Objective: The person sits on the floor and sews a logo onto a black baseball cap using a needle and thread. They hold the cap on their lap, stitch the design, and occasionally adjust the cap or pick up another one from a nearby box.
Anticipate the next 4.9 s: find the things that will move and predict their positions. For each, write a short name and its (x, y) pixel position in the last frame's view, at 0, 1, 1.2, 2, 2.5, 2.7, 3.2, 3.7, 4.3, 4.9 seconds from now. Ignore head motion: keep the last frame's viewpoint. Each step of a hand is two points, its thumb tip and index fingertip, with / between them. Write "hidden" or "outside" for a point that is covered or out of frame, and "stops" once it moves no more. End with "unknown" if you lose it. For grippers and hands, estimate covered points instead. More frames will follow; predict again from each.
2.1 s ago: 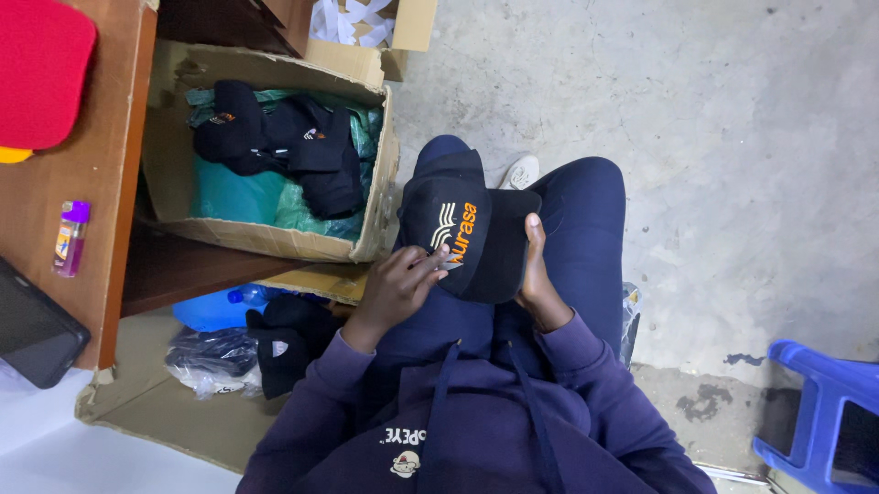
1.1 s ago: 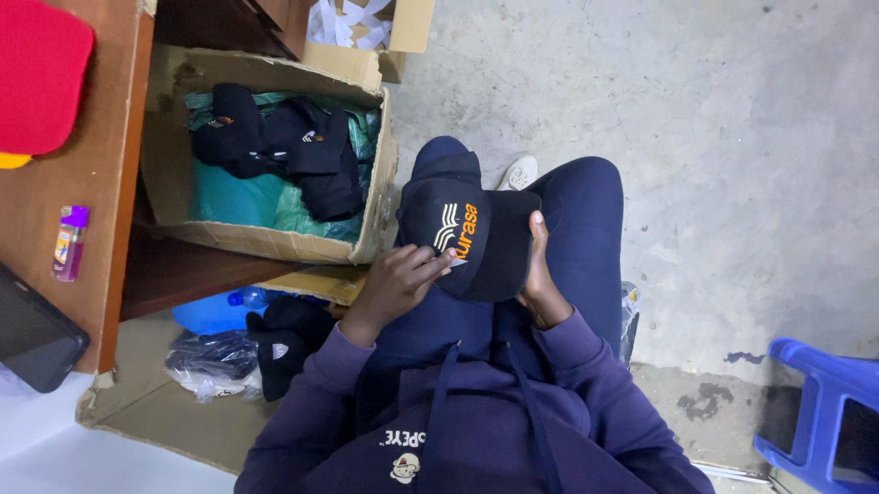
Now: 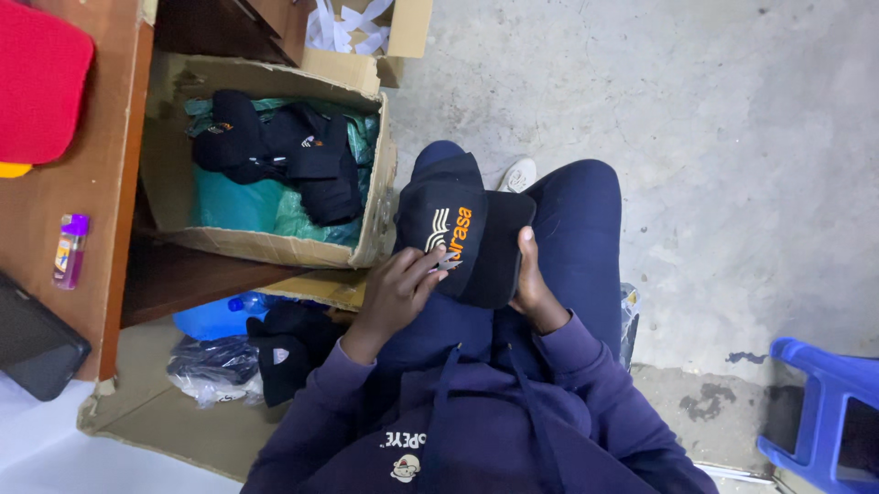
black cap with orange logo: (463, 236) (462, 238) (460, 237) (466, 199) (473, 202) (471, 201) (482, 219) (460, 207) (456, 208) (454, 213)
pink thread snips: (442, 262) (445, 261) (437, 258) (415, 250) (401, 245) (395, 243) (436, 241) (446, 249) (443, 251) (439, 251)
left hand: (448, 280)/(447, 261) (446, 279)/(445, 263) (439, 279)/(438, 264) (447, 296)/(455, 299) (400, 237)/(405, 224) (412, 237)/(405, 215) (443, 262)/(443, 231) (457, 266)/(450, 246) (454, 268)/(444, 245) (453, 266)/(446, 253)
right hand: (528, 233)/(485, 227) (513, 243)/(484, 227) (511, 245)/(483, 230) (500, 294)/(494, 233) (521, 280)/(502, 230) (522, 276)/(503, 225) (563, 233)/(525, 210) (517, 273)/(490, 230) (503, 272)/(484, 237) (507, 282)/(477, 241)

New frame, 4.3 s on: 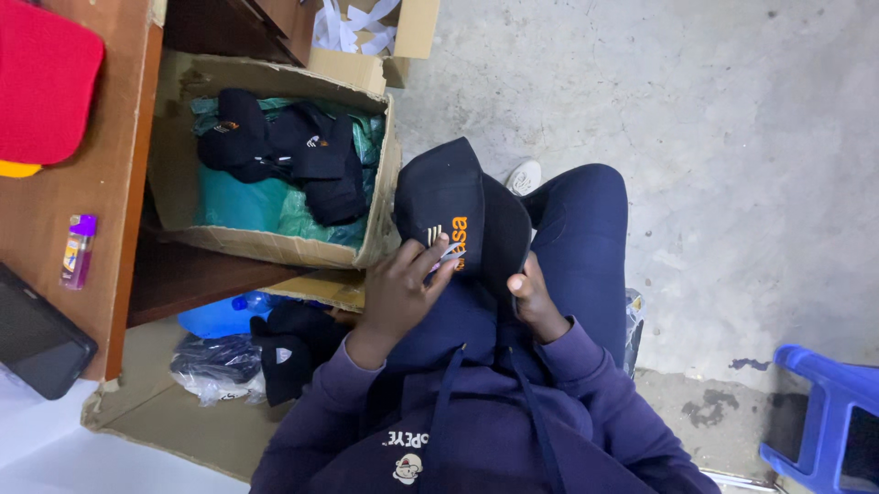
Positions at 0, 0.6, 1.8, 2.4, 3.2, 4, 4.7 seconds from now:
black cap with orange logo: (460, 211) (458, 216) (482, 221) (492, 218) (465, 245) (458, 215) (446, 200)
pink thread snips: (446, 254) (442, 254) (450, 279) (428, 271) (399, 261) (354, 245) hidden
left hand: (457, 271)/(448, 249) (457, 269)/(449, 256) (468, 299)/(484, 291) (450, 280)/(467, 262) (433, 272)/(429, 264) (386, 253)/(383, 245) (424, 299)/(432, 270)
right hand: (507, 277)/(488, 241) (510, 287)/(481, 244) (556, 246)/(513, 227) (572, 235)/(528, 215) (490, 261)/(481, 232) (471, 283)/(493, 243) (500, 245)/(483, 230)

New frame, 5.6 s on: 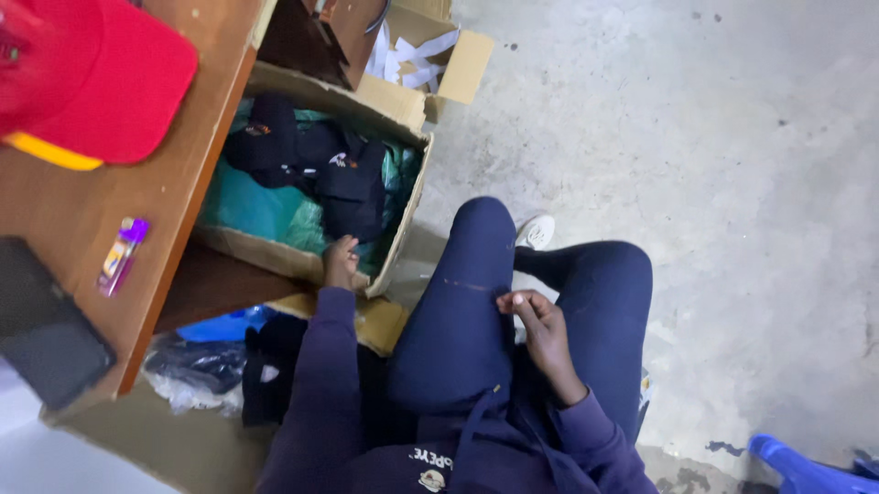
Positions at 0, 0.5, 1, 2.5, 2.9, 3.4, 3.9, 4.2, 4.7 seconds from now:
black cap with orange logo: (349, 170) (349, 173) (360, 174) (634, 378) (638, 356) (639, 351) (646, 357) (637, 349) (591, 294)
pink thread snips: hidden hidden hidden (590, 280) (591, 275) (592, 269) (593, 264) (578, 261) (504, 226)
left hand: (356, 231)/(356, 233) (331, 195)/(334, 214) (360, 232)/(344, 217) (598, 310)/(584, 302) (623, 279)/(642, 270) (627, 279)/(620, 274) (613, 276)/(598, 299) (603, 276)/(582, 293) (536, 238)/(533, 250)
right hand: (518, 304)/(505, 308) (521, 293)/(511, 303) (518, 286)/(509, 295) (452, 486)/(492, 470) (474, 440)/(491, 434) (524, 396)/(517, 400) (512, 413)/(512, 415) (501, 408)/(503, 410) (484, 399)/(498, 411)

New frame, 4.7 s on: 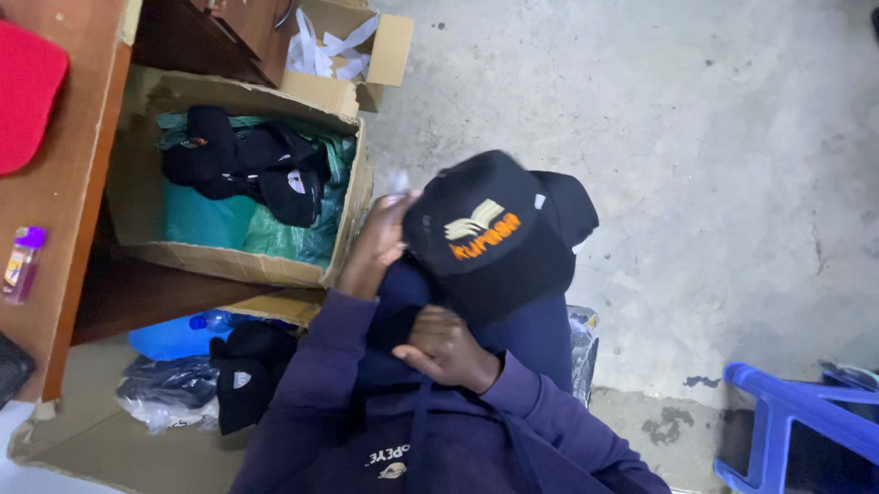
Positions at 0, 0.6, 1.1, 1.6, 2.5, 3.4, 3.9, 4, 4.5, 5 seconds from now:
black cap with orange logo: (488, 236) (406, 226) (466, 253) (482, 242) (476, 256) stops
pink thread snips: (398, 189) (322, 228) (391, 235) (360, 219) (428, 274) (431, 273) (433, 266) (431, 266) (433, 264) (416, 278)
left hand: (430, 194)/(432, 207) (348, 225)/(346, 238) (395, 243)/(400, 240) (381, 232)/(367, 205) (440, 287)/(433, 264) (440, 287)/(436, 264) (439, 282)/(438, 265) (438, 281)/(435, 263) (438, 281)/(438, 264) (429, 285)/(422, 261)
right hand: (398, 350)/(420, 361) (456, 295)/(453, 316) (530, 302)/(493, 261) (513, 317)/(502, 273) (526, 317)/(493, 282) (522, 317)/(484, 282) (527, 314)/(489, 277) stops

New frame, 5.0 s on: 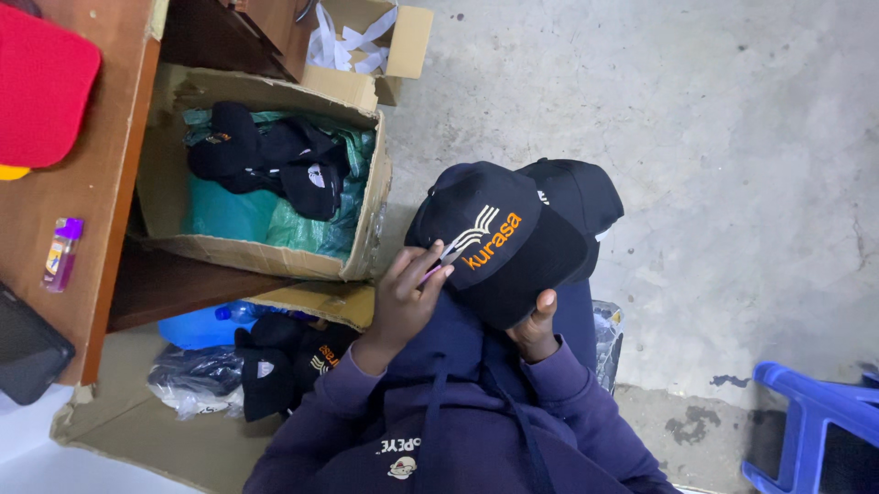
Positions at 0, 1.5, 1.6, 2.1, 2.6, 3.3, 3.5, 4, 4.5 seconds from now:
black cap with orange logo: (499, 242) (500, 237) (505, 234) (511, 226) stops
pink thread snips: (439, 266) (475, 278) (474, 292) (443, 340) (430, 339) stops
purple lighter: (62, 254) (62, 254) (62, 254) (62, 254) (62, 254) (377, 246) (438, 254) (442, 243) hidden
left hand: (452, 273)/(445, 250) (479, 296)/(478, 274) (476, 309)/(486, 297) (455, 364)/(455, 336) (335, 273)/(329, 262) (362, 254)/(387, 248) (434, 237)/(456, 269) (441, 227)/(445, 262) (440, 229)/(441, 263)
right hand: (554, 303)/(519, 268) (549, 301)/(524, 261) (552, 300)/(534, 257) (548, 303)/(533, 258) (556, 298)/(535, 252) (542, 308)/(527, 259) (525, 322)/(524, 269) (512, 335)/(511, 290) (508, 334)/(509, 287)

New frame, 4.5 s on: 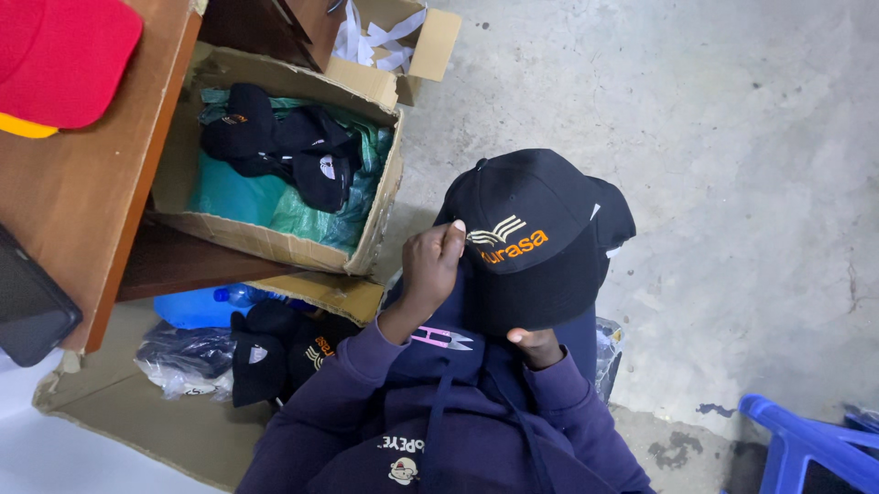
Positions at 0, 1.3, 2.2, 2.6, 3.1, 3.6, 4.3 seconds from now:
black cap with orange logo: (525, 239) (521, 241) (530, 233) (525, 239) (510, 259) (503, 261) (500, 260)
pink thread snips: (439, 339) (439, 339) (439, 339) (443, 338) (443, 258) (446, 259) (452, 260)
purple lighter: hidden hidden (89, 195) (82, 223) stops
left hand: (461, 229)/(456, 263) (473, 229)/(460, 260) (91, 211)/(58, 195) (438, 363)/(457, 339) (446, 282)/(460, 258) (463, 280)/(467, 252) (471, 284)/(474, 260)
right hand: (512, 340)/(517, 294) (506, 341)/(516, 292) (540, 321)/(541, 271) (546, 322)/(546, 273) (550, 310)/(527, 277) (548, 316)/(528, 276) (543, 317)/(523, 274)

